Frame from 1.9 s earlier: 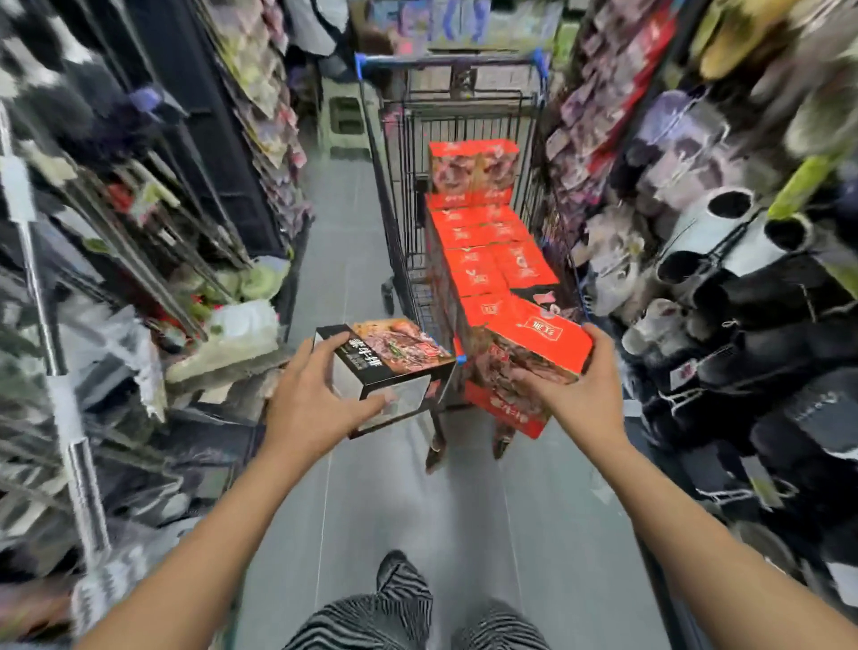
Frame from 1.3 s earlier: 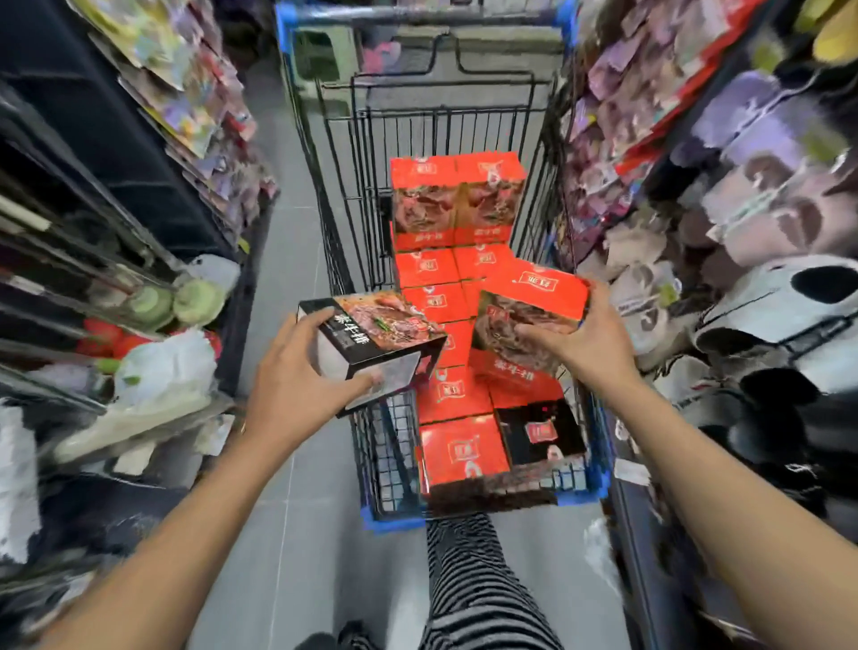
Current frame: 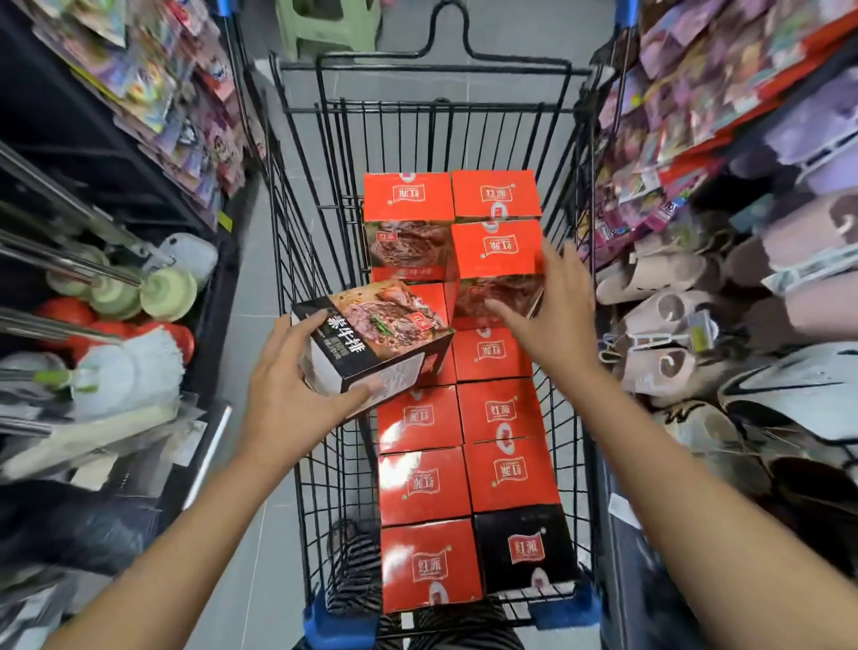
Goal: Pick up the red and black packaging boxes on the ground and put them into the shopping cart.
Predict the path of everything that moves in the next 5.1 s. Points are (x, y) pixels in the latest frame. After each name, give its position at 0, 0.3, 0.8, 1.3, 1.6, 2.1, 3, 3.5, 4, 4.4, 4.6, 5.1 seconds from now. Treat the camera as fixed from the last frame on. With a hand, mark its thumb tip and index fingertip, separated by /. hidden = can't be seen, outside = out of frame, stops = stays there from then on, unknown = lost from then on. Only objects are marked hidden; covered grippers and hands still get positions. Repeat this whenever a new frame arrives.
black snack box: (375, 342) (375, 335) (384, 331) (387, 286) (413, 272) (406, 268) (411, 262) (402, 267) stops
left hand: (375, 384)/(326, 312) (389, 398)/(326, 315) (355, 336)/(319, 221) (384, 326)/(374, 232) (416, 301)/(392, 220) (413, 247)/(352, 220) (393, 241)/(340, 223) (90, 474)/(2, 457) outside unknown
right hand: (488, 300)/(545, 241) (427, 318)/(422, 343) (416, 337)/(452, 293) (435, 310)/(471, 208) (484, 244)/(518, 241) (487, 246)/(525, 207) (486, 234)/(527, 202) (125, 491)/(138, 392) outside unknown

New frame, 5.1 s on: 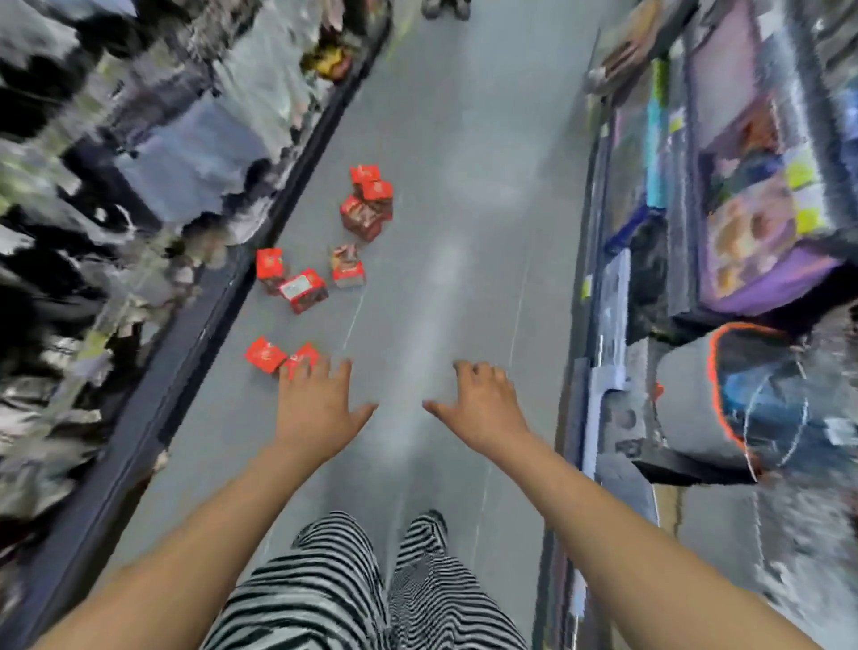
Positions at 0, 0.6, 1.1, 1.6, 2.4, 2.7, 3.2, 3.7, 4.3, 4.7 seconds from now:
red snack box: (303, 290) (303, 290) (303, 290) (307, 286) (284, 281) (232, 263) (105, 394) outside hidden hidden
red snack box: (347, 267) (347, 267) (347, 267) (344, 265) (331, 269) (295, 243) (195, 300) outside outside hidden
left hand: (371, 409)/(341, 373) (308, 277)/(286, 272) (311, 299)/(292, 284) (314, 299)/(297, 274) (293, 289)/(257, 270) (250, 268)/(187, 254) (138, 378)/outside outside unknown
right hand: (425, 396)/(459, 364) (334, 261)/(352, 247) (334, 268)/(356, 262) (329, 273)/(352, 249) (323, 266)/(336, 242) (289, 239)/(296, 202) (195, 295)/(153, 244) outside unknown

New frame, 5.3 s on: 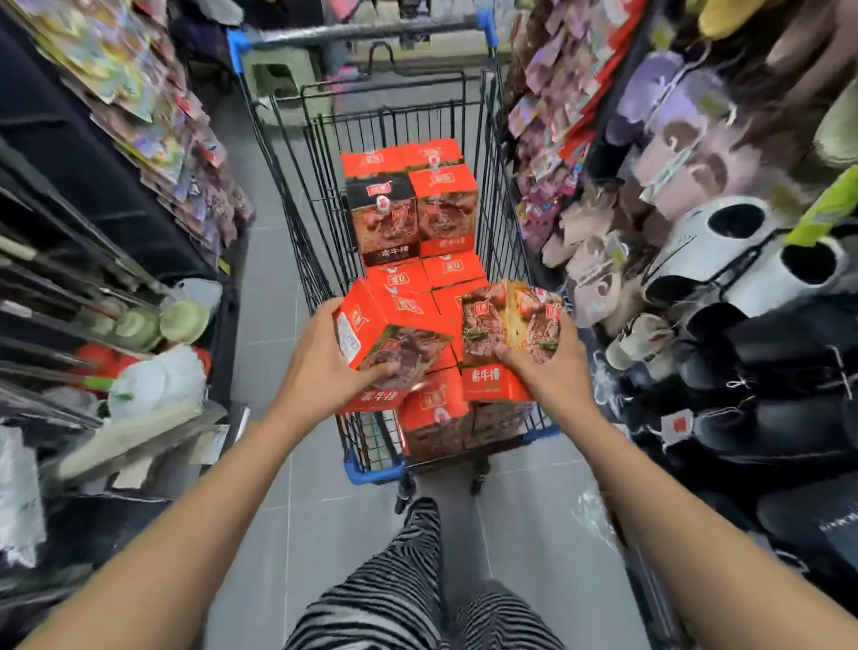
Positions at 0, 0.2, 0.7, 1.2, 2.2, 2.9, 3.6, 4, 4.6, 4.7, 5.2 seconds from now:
red snack box: (391, 342) (394, 306) (413, 252) (406, 244) (404, 218) (404, 218) (394, 243) stops
red snack box: (507, 335) (503, 307) (497, 268) (497, 272) (490, 239) (481, 229) (460, 227) stops
left hand: (403, 362)/(356, 303) (402, 321)/(361, 272) (433, 261)/(382, 231) (416, 263)/(374, 221) (505, 200)/(458, 196) (465, 214)/(407, 166) (389, 215)/(376, 224) (361, 191)/(351, 201) (362, 203)/(358, 205) (360, 204)/(353, 207) (363, 175)/(367, 186)
right hand: (495, 343)/(547, 305) (489, 302)/(539, 275) (487, 256)/(521, 235) (485, 263)/(517, 241) (469, 251)/(524, 196) (497, 241)/(492, 196) (455, 218)/(484, 187) (462, 165)/(474, 173) (459, 184)/(458, 182) (461, 182)/(463, 183) (452, 157)/(447, 159)

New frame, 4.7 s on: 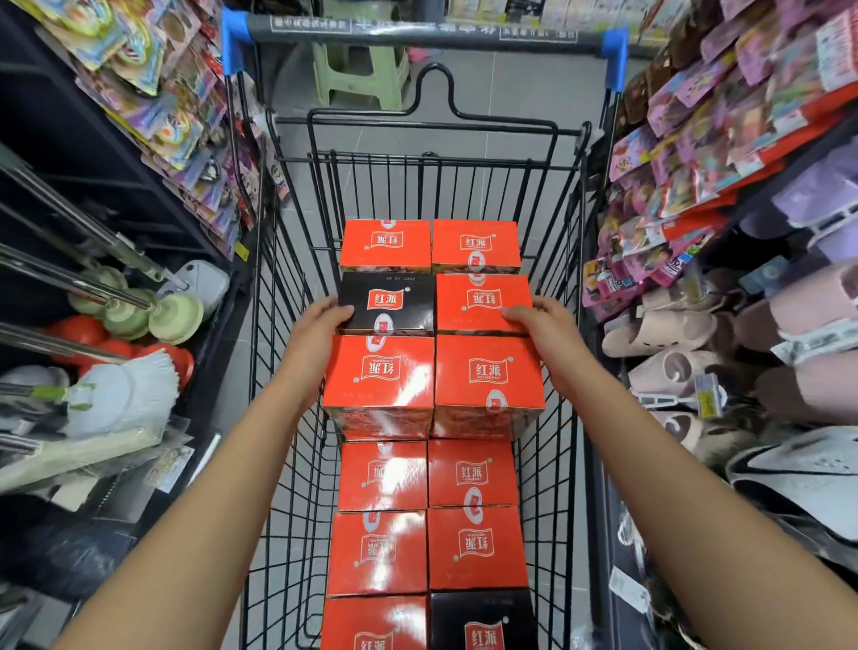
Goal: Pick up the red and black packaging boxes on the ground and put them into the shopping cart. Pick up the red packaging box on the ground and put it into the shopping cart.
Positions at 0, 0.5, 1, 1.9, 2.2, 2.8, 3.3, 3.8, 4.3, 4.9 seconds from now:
left hand: (349, 308)/(345, 299) (364, 262)/(372, 271) (346, 251)/(357, 263) unknown
right hand: (505, 307)/(509, 300) (503, 260)/(496, 257) (513, 255)/(523, 259) outside unknown

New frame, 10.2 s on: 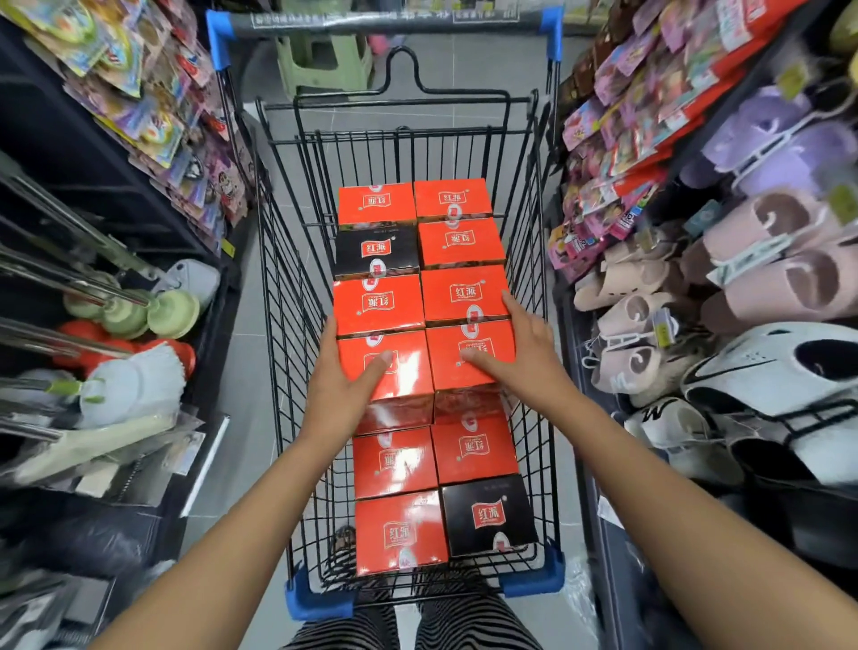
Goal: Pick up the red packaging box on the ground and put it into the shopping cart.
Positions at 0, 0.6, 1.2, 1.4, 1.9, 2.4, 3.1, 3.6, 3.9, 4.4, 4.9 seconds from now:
red snack box: (386, 371) (350, 389) hidden hidden hidden hidden hidden hidden hidden hidden hidden
red snack box: (472, 362) (468, 387) hidden hidden hidden hidden hidden hidden hidden hidden hidden
left hand: (394, 351)/(344, 308) (480, 491)/(488, 391) outside outside unknown
right hand: (463, 349)/(504, 289) (477, 531)/(553, 487) outside outside unknown

